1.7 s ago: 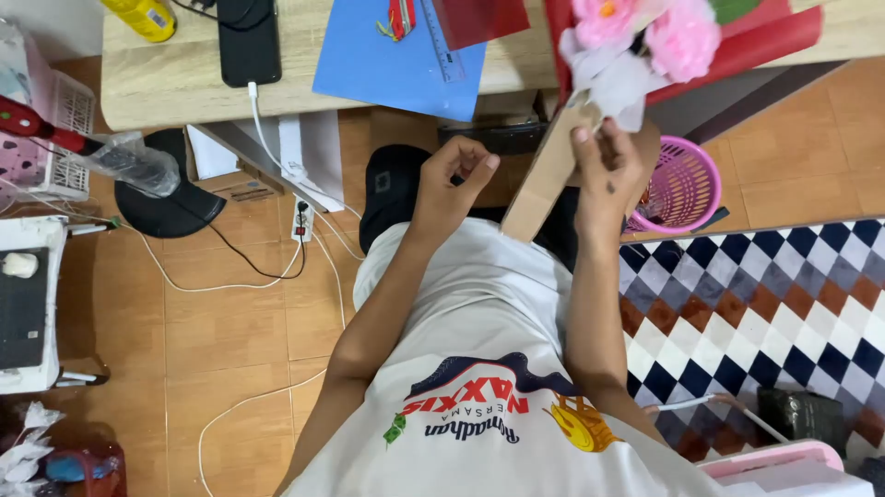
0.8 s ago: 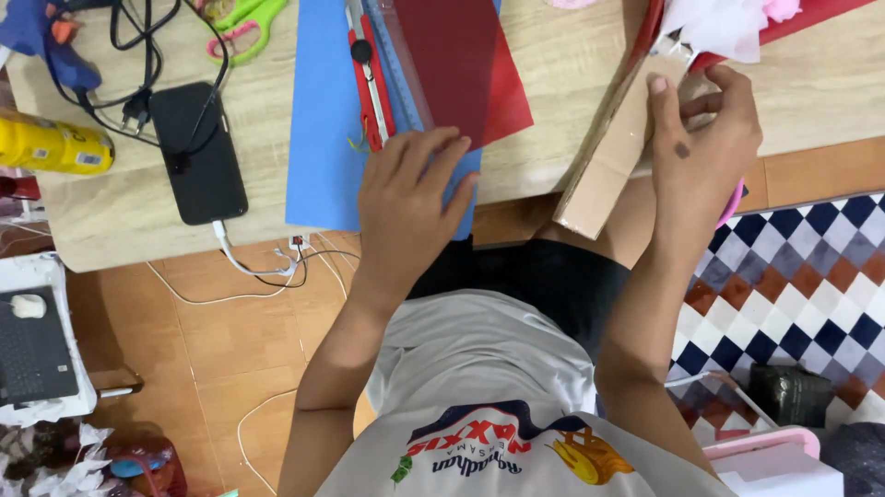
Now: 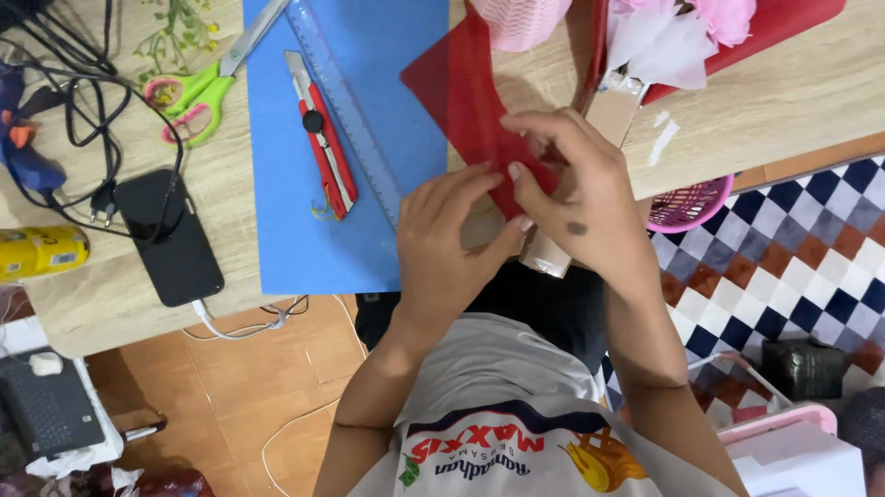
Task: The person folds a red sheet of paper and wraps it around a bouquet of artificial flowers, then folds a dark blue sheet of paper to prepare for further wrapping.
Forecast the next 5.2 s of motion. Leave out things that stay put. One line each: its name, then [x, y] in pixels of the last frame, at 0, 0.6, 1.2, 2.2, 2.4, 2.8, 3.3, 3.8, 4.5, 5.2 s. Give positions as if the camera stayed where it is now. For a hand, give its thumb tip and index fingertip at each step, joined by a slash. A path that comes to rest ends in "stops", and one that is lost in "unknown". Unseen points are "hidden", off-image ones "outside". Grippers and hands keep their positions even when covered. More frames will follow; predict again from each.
red paper sheet: [477, 117] [584, 309] [589, 226] [582, 200] [579, 200] [587, 181] [587, 183] [594, 180] [587, 185] [543, 234]
left hand: [527, 214]/[502, 177] [603, 274]/[627, 213] [560, 200]/[508, 113] [590, 231]/[591, 179] [588, 230]/[578, 175] [588, 213]/[581, 176] [574, 216]/[585, 186] [571, 210]/[580, 173] [547, 221]/[545, 178] [529, 312]/[537, 279]
right hand: [519, 161]/[506, 125] [713, 309]/[710, 310] [663, 252]/[753, 131] [602, 209]/[668, 161] [608, 206]/[678, 146] [588, 201]/[627, 171] [575, 205]/[623, 169] [608, 197]/[639, 189] [585, 215]/[631, 168] [522, 328]/[572, 252]

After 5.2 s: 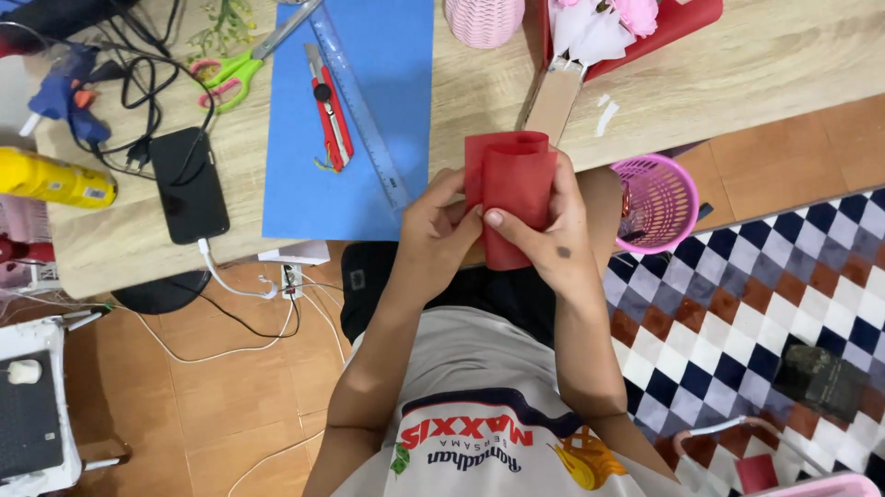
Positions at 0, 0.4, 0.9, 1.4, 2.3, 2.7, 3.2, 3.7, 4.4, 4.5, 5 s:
artificial flower bouquet with cardboard handle: [584, 41] [584, 41] [584, 41] [515, 151] [467, 158] [456, 173] [466, 186] [457, 198] [458, 203] [458, 211] [448, 208]
red paper sheet: [512, 191] [526, 311] [508, 298] [594, 147] [532, 252] [525, 267] [535, 268] [508, 269] [515, 304] [515, 310] [496, 279]
left hand: [488, 200]/[493, 169] [506, 344]/[506, 302] [492, 326]/[479, 291] [577, 131]/[548, 92] [492, 287]/[458, 243] [480, 292]/[456, 245] [479, 287]/[437, 223] [472, 299]/[430, 232] [482, 307]/[480, 266] [475, 308]/[473, 266] [477, 313]/[472, 261]
right hand: [482, 212]/[519, 142] [501, 322]/[530, 278] [502, 318]/[515, 287] [626, 131]/[623, 126] [514, 268]/[516, 265] [516, 288]/[534, 261] [517, 278]/[508, 269] [502, 272]/[493, 261] [501, 291]/[492, 284] [494, 293]/[487, 283] [520, 301]/[514, 290]

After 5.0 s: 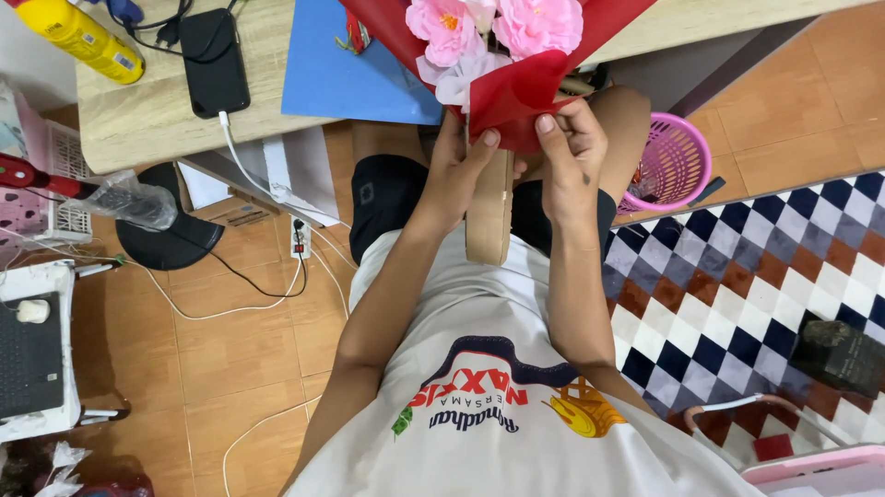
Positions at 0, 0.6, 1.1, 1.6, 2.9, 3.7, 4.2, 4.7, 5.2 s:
artificial flower bouquet with cardboard handle: [470, 66] [480, 77] [489, 81] [489, 82] hidden [499, 83] stops
red paper sheet: [519, 99] [536, 107] [530, 118] [529, 130] [616, 106] [535, 139] [518, 157] [528, 139] [523, 135]
right hand: [543, 116]/[536, 116] [536, 123]/[527, 113] [528, 125]/[521, 120] [531, 130]/[526, 130] [616, 125]/[615, 116] [538, 163]/[541, 159] [521, 178]/[529, 175] [512, 171]/[521, 160] [505, 168]/[514, 162]

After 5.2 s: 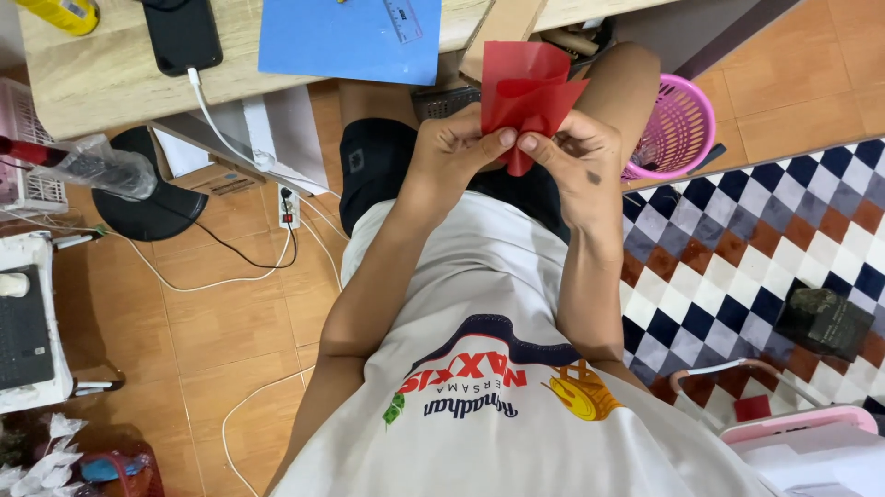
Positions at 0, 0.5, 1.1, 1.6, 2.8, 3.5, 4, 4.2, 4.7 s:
red paper sheet: [526, 97] [531, 103] [529, 126] [528, 104] [527, 102] [520, 110] [522, 123] [529, 130] [536, 91]
left hand: [523, 134]/[528, 132] [517, 152]/[517, 158] [502, 155]/[488, 173] [499, 142]/[506, 149] [501, 140]/[493, 150] [498, 144]/[495, 150] [502, 157]/[510, 153] [508, 161]/[517, 160] [511, 126]/[526, 122]
right hand: [505, 134]/[515, 128] [518, 139]/[527, 132] [539, 145]/[557, 125] [534, 130]/[545, 143] [550, 115]/[551, 136] [550, 112]/[558, 99] [601, 120]/[585, 101] [571, 133]/[563, 131] [572, 137]/[591, 92]

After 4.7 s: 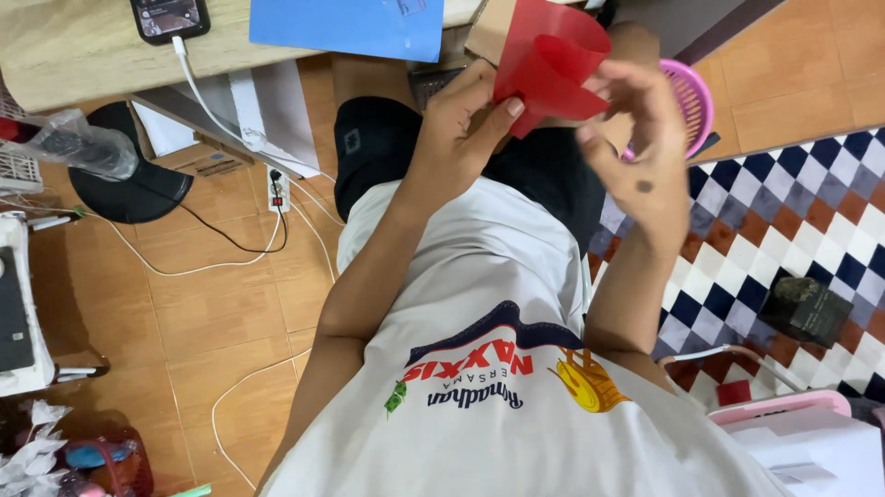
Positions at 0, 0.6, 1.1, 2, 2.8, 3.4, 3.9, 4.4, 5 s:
red paper sheet: [550, 66] [559, 78] [549, 64] [558, 75] [546, 105] [562, 129] [563, 133] [567, 141] [562, 147]
left hand: [523, 103]/[537, 100] [536, 119]/[535, 120] [524, 106]/[522, 108] [528, 116]/[523, 122] [525, 136]/[534, 122] [533, 141]/[538, 135] [538, 147]/[540, 142] [542, 153]/[545, 151] [540, 158]/[544, 153]
right hand: [585, 117]/[607, 69] [551, 124]/[545, 114] [572, 108]/[608, 76] [565, 87]/[597, 46] [641, 93]/[645, 50] [575, 159]/[580, 131] [570, 136]/[569, 127] [573, 162]/[574, 136] [587, 134]/[575, 146]

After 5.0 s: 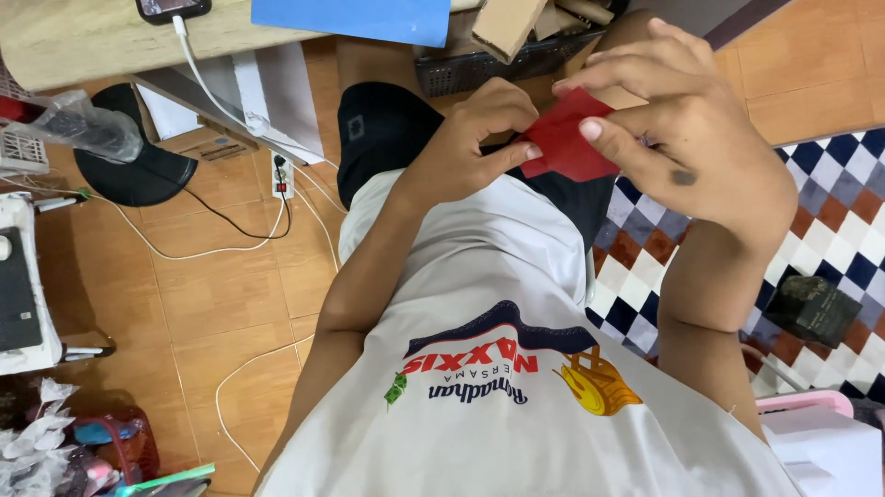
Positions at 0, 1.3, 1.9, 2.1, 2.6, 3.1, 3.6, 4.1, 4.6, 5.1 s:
artificial flower bouquet with cardboard handle: [507, 23] [507, 23] [507, 23] [507, 23] [508, 24] [497, 88] outside outside [544, 19] [516, 17]
red paper sheet: [567, 138] [577, 120] [563, 89] [563, 81] outside outside [548, 21] [533, 37] [588, 90] [560, 66]
left hand: [544, 149]/[548, 144] [546, 136]/[545, 132] [532, 113]/[532, 108] [534, 108]/[534, 106] outside/[528, 14] outside [520, 46]/[517, 50] [510, 66]/[503, 64] [540, 96]/[543, 87] [533, 88]/[528, 83]
right hand: [594, 125]/[580, 137] [589, 103]/[604, 101] [563, 135]/[593, 94] [557, 140]/[574, 116] outside [525, 21]/outside [497, 86]/[512, 45] [537, 86]/[523, 43] [556, 101]/[526, 74] [559, 108]/[520, 70]

